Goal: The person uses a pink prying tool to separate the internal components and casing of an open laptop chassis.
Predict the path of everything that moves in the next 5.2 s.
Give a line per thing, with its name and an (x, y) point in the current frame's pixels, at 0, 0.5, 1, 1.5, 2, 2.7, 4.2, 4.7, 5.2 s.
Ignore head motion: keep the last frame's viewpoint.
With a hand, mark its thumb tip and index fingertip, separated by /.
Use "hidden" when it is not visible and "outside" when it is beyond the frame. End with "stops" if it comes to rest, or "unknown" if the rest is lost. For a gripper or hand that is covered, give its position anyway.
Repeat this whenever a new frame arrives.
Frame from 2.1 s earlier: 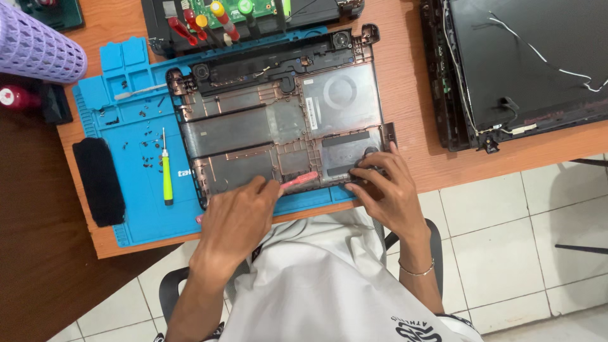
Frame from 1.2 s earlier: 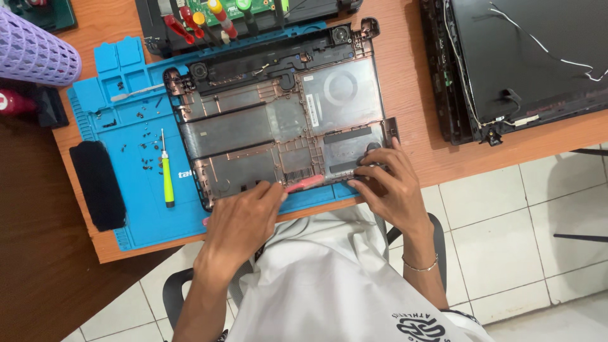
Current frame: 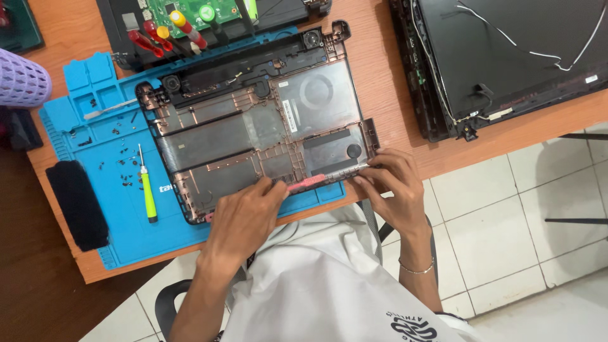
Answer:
left hand: (282, 196)/(275, 197) (277, 199)/(269, 201) (286, 187)/(278, 189) (284, 188)/(276, 190) (278, 194)/(269, 196) (262, 210)/(265, 204) (281, 194)/(279, 194) (275, 195)/(268, 198) (289, 191)/(281, 194)

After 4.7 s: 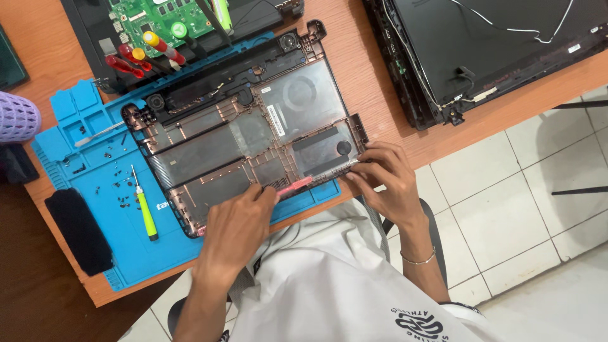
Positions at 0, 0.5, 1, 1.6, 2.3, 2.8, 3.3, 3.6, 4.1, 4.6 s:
pink toothbrush: (281, 193) (293, 186) (315, 177) (323, 175) (327, 160) (328, 170) (328, 177) (330, 177) (334, 170) (335, 170)
left hand: (271, 201)/(264, 205) (283, 195)/(276, 199) (293, 190)/(299, 184) (301, 186)/(306, 183) (309, 174)/(312, 170) (308, 184)/(312, 181) (310, 188)/(310, 187) (313, 190)/(312, 188) (321, 179)/(318, 181) (330, 177)/(321, 183)
right hand: (350, 176)/(354, 167) (351, 176)/(356, 169) (355, 174)/(358, 167) (361, 170)/(367, 164) (363, 169)/(368, 163) (366, 169)/(370, 163) (367, 168)/(371, 163) (368, 168)/(372, 163) stops

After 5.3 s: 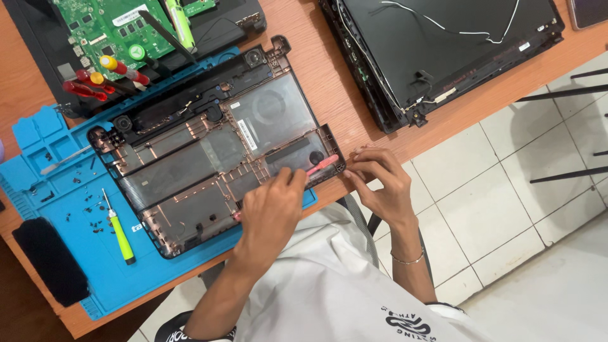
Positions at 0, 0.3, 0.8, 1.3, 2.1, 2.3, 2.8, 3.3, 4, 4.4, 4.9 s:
pink toothbrush: (309, 173) (311, 178) (294, 164) (288, 154) (287, 158) (284, 152) (303, 140) (292, 140) (295, 145) (297, 144) (293, 156)
left hand: (295, 184)/(295, 184) (307, 188)/(299, 195) (282, 172)/(284, 169) (269, 170)/(276, 159) (269, 173)/(275, 169) (277, 162)/(273, 163) (295, 154)/(293, 150) (286, 157)/(284, 148) (286, 168)/(287, 155) (287, 163)/(290, 147) (277, 175)/(282, 160)
right hand: (346, 172)/(351, 167) (346, 171)/(351, 167) (335, 177)/(341, 164) (331, 174)/(334, 161) (330, 173)/(331, 160) (331, 171)/(333, 155) (332, 169)/(333, 155) (333, 165)/(332, 155) (334, 163)/(332, 153) (340, 162)/(335, 152) (341, 160)/(338, 147)

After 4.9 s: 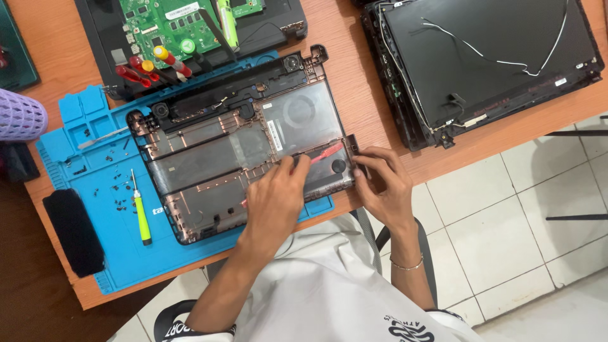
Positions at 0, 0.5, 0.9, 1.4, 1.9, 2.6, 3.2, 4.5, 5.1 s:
pink toothbrush: (313, 161) (323, 189) (324, 187) (314, 187) (313, 194) (310, 195) (315, 194) (298, 199) (305, 178)
left hand: (295, 177)/(302, 164) (304, 202)/(314, 189) (303, 201)/(312, 189) (294, 200)/(301, 191) (294, 211)/(299, 197) (293, 205)/(299, 197) (301, 203)/(303, 197) (287, 207)/(287, 202) (289, 190)/(295, 181)

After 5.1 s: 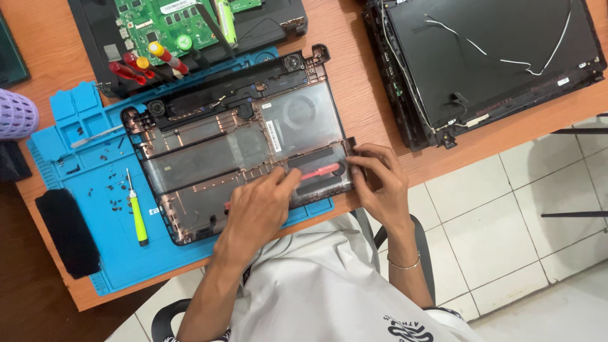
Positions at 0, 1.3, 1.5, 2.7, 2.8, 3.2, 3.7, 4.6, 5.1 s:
pink toothbrush: (303, 177) (310, 159) (312, 163) (314, 143) (302, 141) (310, 142) (311, 136) (304, 112) (302, 97)
left hand: (286, 188)/(293, 179) (289, 174)/(300, 160) (291, 175)/(303, 161) (307, 152)/(303, 152) (296, 151)/(292, 153) (304, 152)/(299, 151) (300, 148)/(300, 147) (295, 122)/(294, 119) (293, 109)/(291, 106)
right hand: (354, 168)/(350, 158) (356, 168)/(356, 150) (356, 167)/(355, 150) (356, 166)/(354, 151) (356, 166)/(355, 151) (356, 166)/(353, 151) (355, 162)/(352, 151) (353, 153)/(349, 139) (352, 142)/(350, 128)

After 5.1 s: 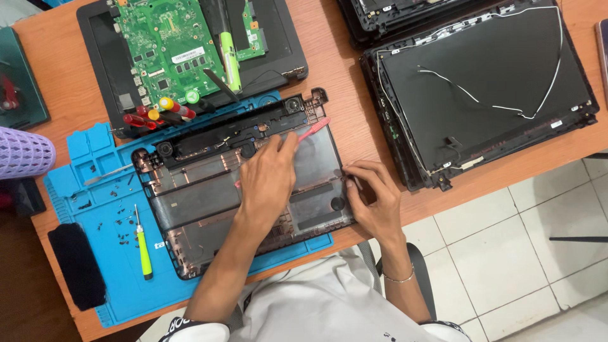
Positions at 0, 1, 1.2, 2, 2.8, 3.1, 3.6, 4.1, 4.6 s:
pink toothbrush: (301, 138) (304, 176) (303, 184) (302, 189) (294, 199) stops
left hand: (293, 149)/(291, 146) (294, 183)/(295, 183) (294, 192)/(293, 191) (286, 208)/(292, 199) (289, 205)/(285, 206) (285, 210)/(287, 206) (288, 208)/(287, 207) (282, 208)/(285, 206) (287, 205)/(288, 203)
right hand: (349, 180)/(347, 168) (349, 180)/(355, 181) (349, 180)/(355, 181) (350, 180)/(356, 180) (352, 179)/(354, 176) (348, 180)/(351, 174) stops

